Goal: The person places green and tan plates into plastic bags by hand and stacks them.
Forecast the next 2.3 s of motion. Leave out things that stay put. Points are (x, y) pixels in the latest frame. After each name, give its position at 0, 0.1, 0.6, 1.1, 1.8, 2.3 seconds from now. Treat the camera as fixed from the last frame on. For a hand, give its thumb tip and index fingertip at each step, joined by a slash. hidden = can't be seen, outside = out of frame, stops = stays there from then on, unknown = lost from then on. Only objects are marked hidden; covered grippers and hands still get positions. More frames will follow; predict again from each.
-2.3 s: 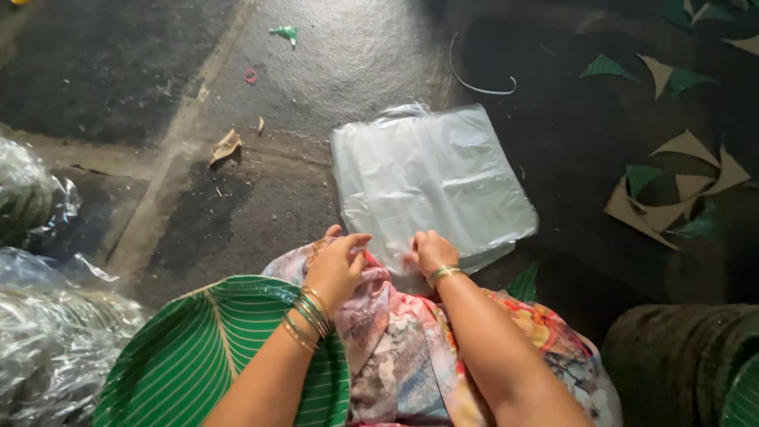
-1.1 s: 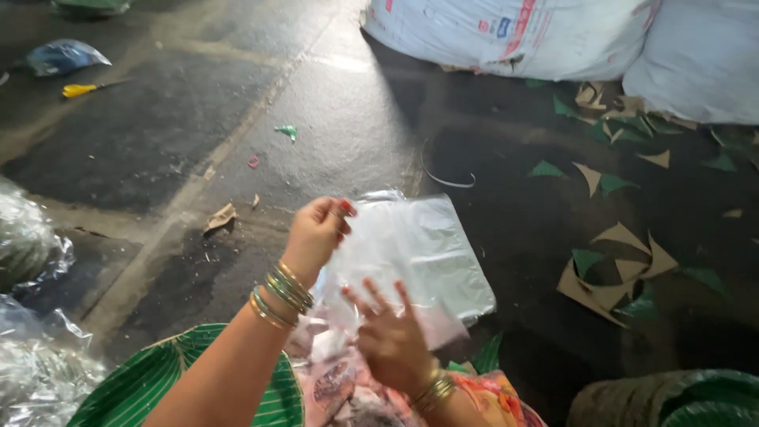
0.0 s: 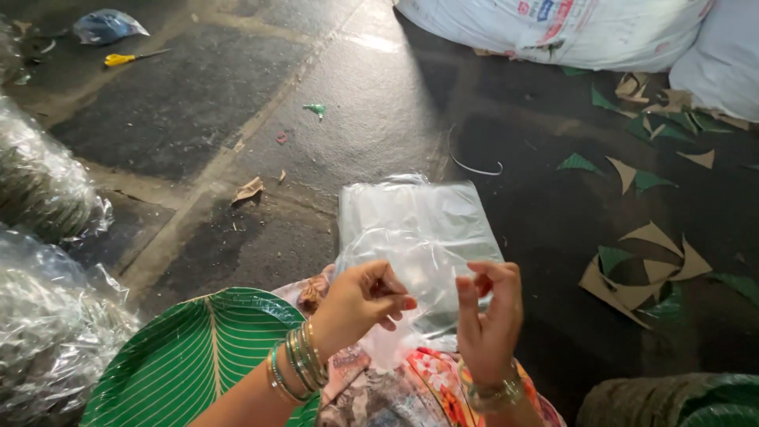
clear plastic bag: (403, 285) (396, 291) (397, 291) (401, 296) (400, 277) (331, 274)
left hand: (409, 298)/(398, 298) (417, 307)/(398, 302) (412, 288)/(420, 289) (409, 284)/(395, 284) (350, 241)/(350, 216) (210, 273)/(223, 273)
right hand: (464, 275)/(471, 266) (432, 295)/(449, 263) (436, 286)/(444, 257) (444, 292)/(449, 268) (475, 274)/(467, 262) (426, 287)/(400, 253)

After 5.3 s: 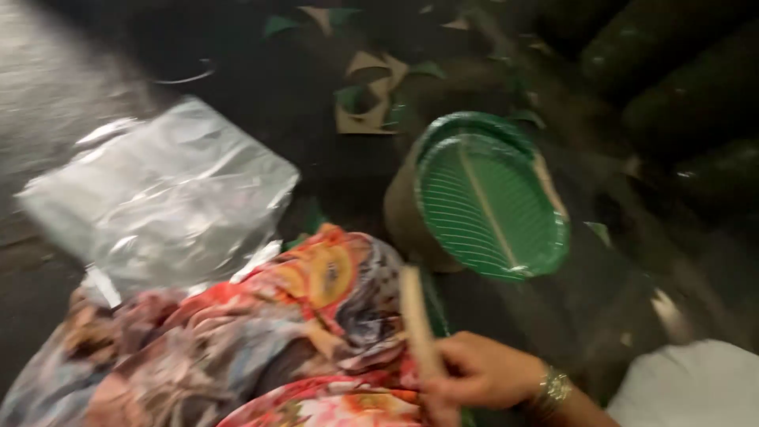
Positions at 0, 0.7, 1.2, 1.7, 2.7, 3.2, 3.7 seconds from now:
stack of green leaf-pattern plates: (425, 338) (254, 323) (257, 340) (232, 346) (237, 364) (172, 347) (170, 346)
left hand: (86, 318)/(74, 292) (198, 390)/(182, 361) (197, 395)/(175, 366) (177, 399)/(119, 361) outside/(205, 395) outside/(87, 364) outside/(27, 420)
right hand: (428, 383)/(425, 379) (474, 248)/(488, 225) (474, 241)/(488, 223) (502, 231)/(508, 216) (284, 362)/(288, 350) unknown

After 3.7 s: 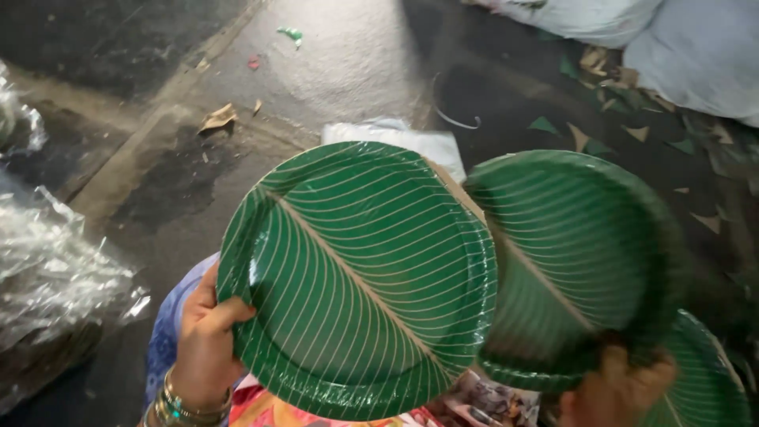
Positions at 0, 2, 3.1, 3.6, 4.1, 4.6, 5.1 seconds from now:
stack of green leaf-pattern plates: (356, 279) (437, 312) (481, 364) (475, 382) (392, 340) (194, 329) (258, 281)
clear plastic bag: (401, 204) (401, 204) (401, 204) (401, 204) (401, 204) (401, 204) (434, 238)
left hand: (249, 311)/(255, 254) (328, 309)/(337, 260) (411, 406)/(430, 366) (390, 406)/(416, 385) (297, 330)/(310, 270) (57, 368)/(3, 341) (414, 295)/(410, 240)
right hand: (600, 390)/(626, 380) (491, 387)/(487, 375) (511, 387)/(548, 407) (503, 406)/(530, 348) (481, 341)/(512, 299) (421, 247)/(462, 223) (465, 221)/(477, 193)

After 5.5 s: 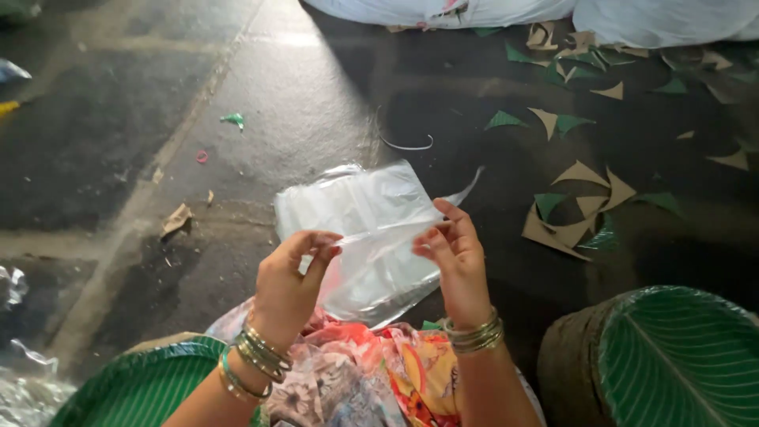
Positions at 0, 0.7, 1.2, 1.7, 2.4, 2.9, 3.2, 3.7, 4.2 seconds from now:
clear plastic bag: (385, 255) (350, 293) (337, 316) (330, 314) (336, 320) (334, 313) (331, 300) (360, 248) (337, 245)
left hand: (332, 251)/(334, 239) (335, 270)/(340, 277) (355, 300)/(330, 296) (333, 280)/(338, 256) (348, 297)/(342, 296) (319, 282)/(303, 283) (319, 266)/(312, 252) (248, 243)/(255, 231) (205, 257)/(233, 244)
right hand: (431, 233)/(435, 203) (359, 267)/(364, 285) (357, 283)/(357, 249) (347, 280)/(366, 226) (369, 262)/(369, 259) (362, 285)/(369, 260) (362, 286)/(349, 287) (452, 234)/(448, 194) (425, 240)/(408, 203)

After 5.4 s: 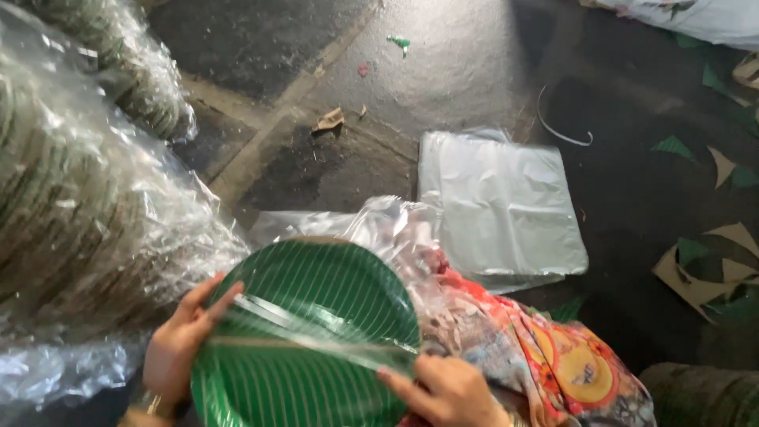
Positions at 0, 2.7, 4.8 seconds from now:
left hand: (216, 326)/(241, 286) (375, 377)/(396, 360) unknown
right hand: (408, 375)/(399, 359) outside outside

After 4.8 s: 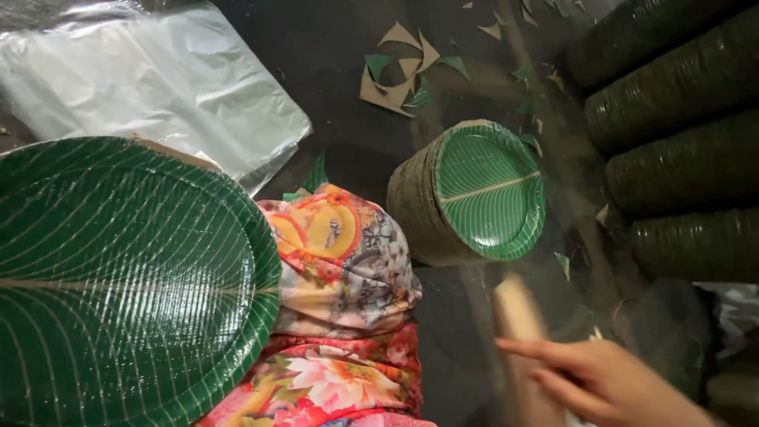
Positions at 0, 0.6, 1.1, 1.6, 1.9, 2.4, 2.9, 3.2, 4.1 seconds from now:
stack of green leaf-pattern plates: hidden hidden hidden (76, 286) (159, 277) (217, 279) (235, 286) (222, 292) (172, 256)
green leaf-pattern plate: (524, 350) (442, 329) (442, 329) (442, 329) (442, 329) hidden hidden hidden hidden
right hand: (545, 378)/(509, 343) (439, 225)/(452, 201) (444, 217)/(453, 200) (470, 201)/(473, 181) (346, 325)/(345, 307) (302, 355)/(287, 340) (291, 291)/(294, 300) (280, 296)/(294, 303) (393, 208)/(409, 184)

